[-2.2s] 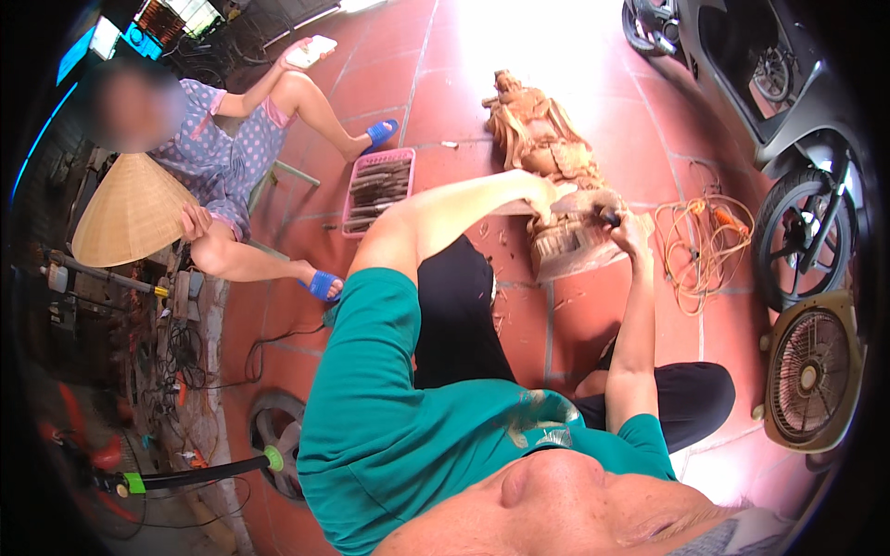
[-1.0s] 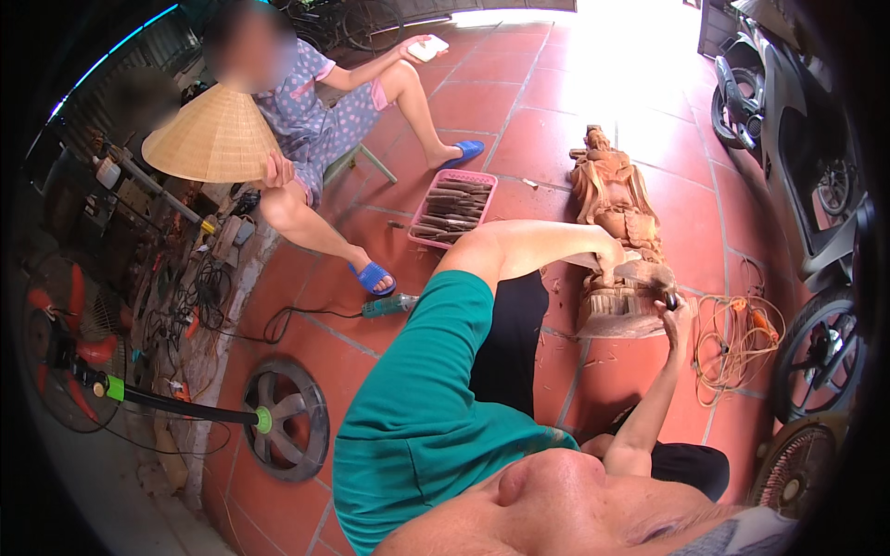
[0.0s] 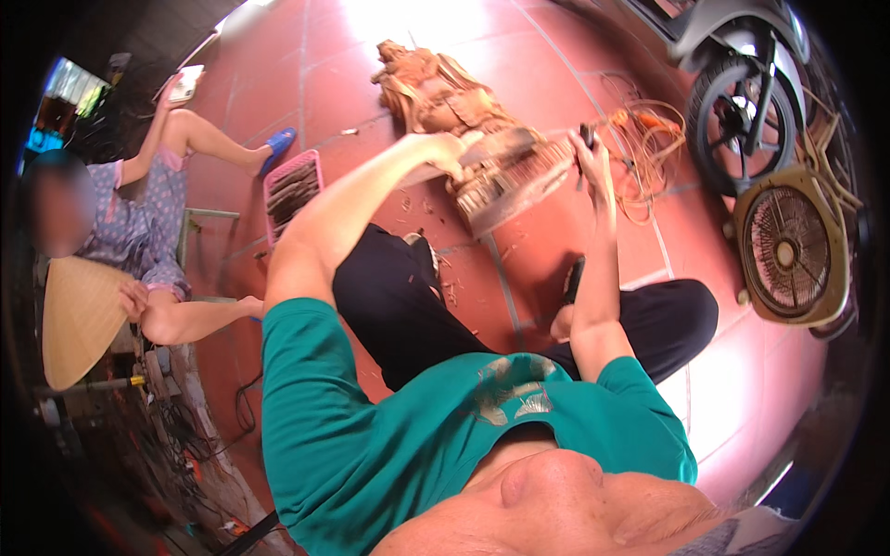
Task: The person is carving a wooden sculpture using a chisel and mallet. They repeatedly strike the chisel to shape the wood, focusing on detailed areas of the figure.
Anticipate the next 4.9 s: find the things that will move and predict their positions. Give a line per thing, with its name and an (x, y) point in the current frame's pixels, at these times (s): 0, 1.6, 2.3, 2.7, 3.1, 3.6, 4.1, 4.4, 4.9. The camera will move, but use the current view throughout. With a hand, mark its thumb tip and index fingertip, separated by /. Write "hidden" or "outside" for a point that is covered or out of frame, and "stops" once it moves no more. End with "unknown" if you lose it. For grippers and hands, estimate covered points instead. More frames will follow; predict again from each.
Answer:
dark-handled chisel: (584, 147) (549, 138) (552, 142) (548, 138) (546, 138) (547, 137) (546, 136) (545, 127) (636, 27)
right hand: (572, 134)/(575, 140) (542, 131)/(549, 120) (542, 134)/(550, 122) (539, 131)/(547, 119) (538, 131)/(546, 119) (538, 131)/(545, 119) (536, 131)/(543, 120) (537, 119)/(541, 108) (637, 15)/(649, 18)

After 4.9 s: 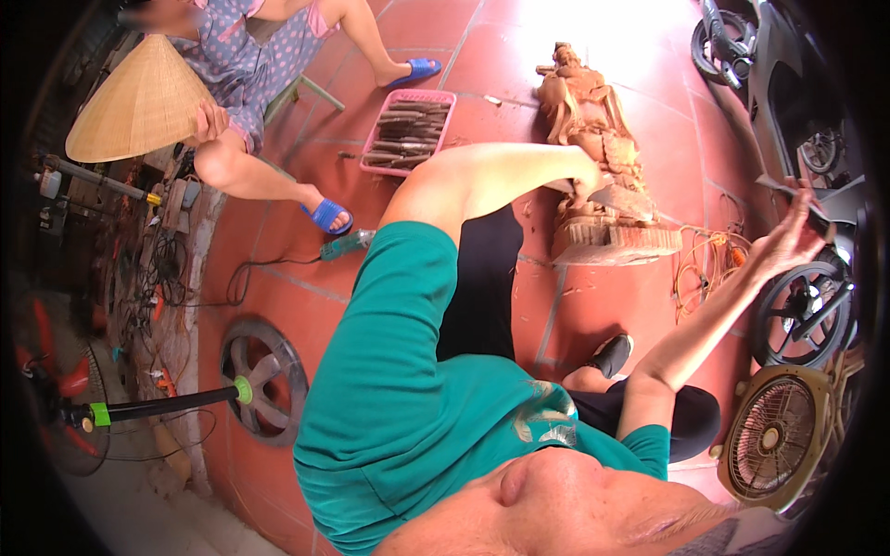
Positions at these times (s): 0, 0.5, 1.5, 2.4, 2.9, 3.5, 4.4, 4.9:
flat wooden mallet: (598, 193) (598, 190) (601, 175) (628, 158) (650, 172) (661, 181) (665, 197) (645, 200)
dark-handled chisel: (793, 193) (670, 216) (676, 221) (673, 218) (668, 216) (665, 213) (666, 221) (664, 222)
left hand: (569, 210)/(604, 180) (568, 205)/(604, 178) (588, 188)/(606, 152) (630, 192)/(633, 145) (646, 199)/(669, 149) (676, 211)/(695, 157) (673, 225)/(691, 174) (661, 221)/(678, 178)
right hand: (800, 186)/(805, 193) (661, 205)/(670, 200) (668, 215)/(684, 216) (662, 207)/(685, 214) (657, 208)/(674, 212) (650, 206)/(669, 205) (657, 213)/(675, 215) (657, 211)/(671, 215)

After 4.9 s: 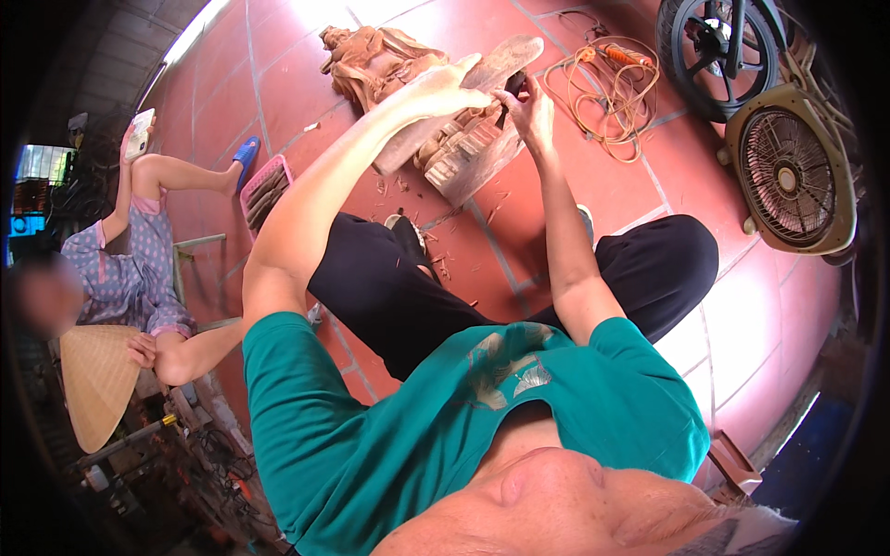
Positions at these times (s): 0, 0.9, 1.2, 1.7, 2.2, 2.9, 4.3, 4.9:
flat wooden mallet: (462, 97) (472, 84) (463, 95) (472, 77) (467, 94) (420, 93) (426, 124) (426, 123)
left hand: (489, 102)/(476, 50) (500, 94)/(488, 39) (487, 101)/(476, 49) (499, 94)/(481, 37) (494, 98)/(482, 42) (448, 91)/(425, 52) (432, 147)/(432, 96) (432, 149)/(433, 98)
right hand: (496, 90)/(514, 79) (497, 91)/(518, 82) (501, 89)/(522, 82) (500, 92)/(521, 80) (498, 91)/(517, 82) (508, 87)/(525, 79) (510, 121)/(516, 112) (515, 115)/(513, 110)

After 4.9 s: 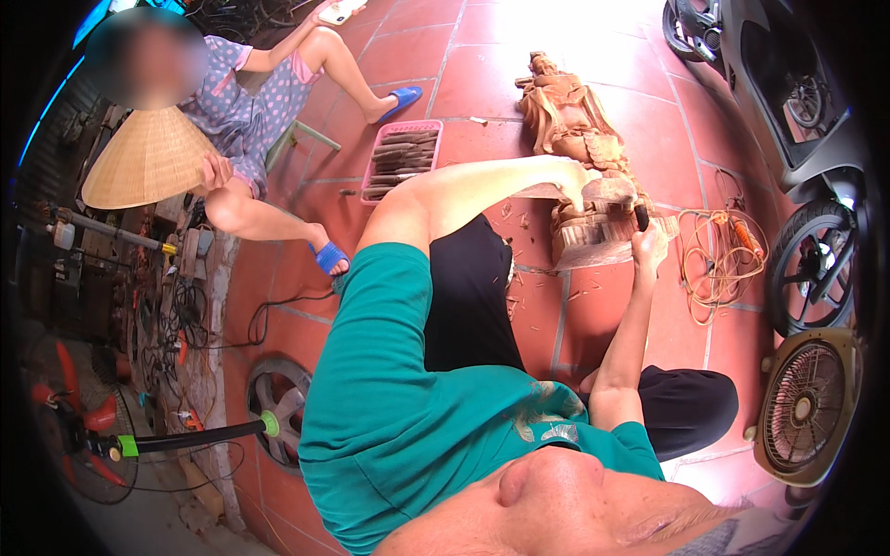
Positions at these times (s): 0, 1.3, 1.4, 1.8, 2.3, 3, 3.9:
dark-handled chisel: (641, 220) (649, 229) (651, 228) (646, 220) (642, 216) (661, 231) (675, 216)
right hand: (644, 230)/(644, 225) (638, 231)/(645, 227) (638, 229)/(645, 225) (632, 224)/(642, 221) (638, 220)/(643, 213) (646, 234)/(647, 227) (674, 204)/(672, 199)

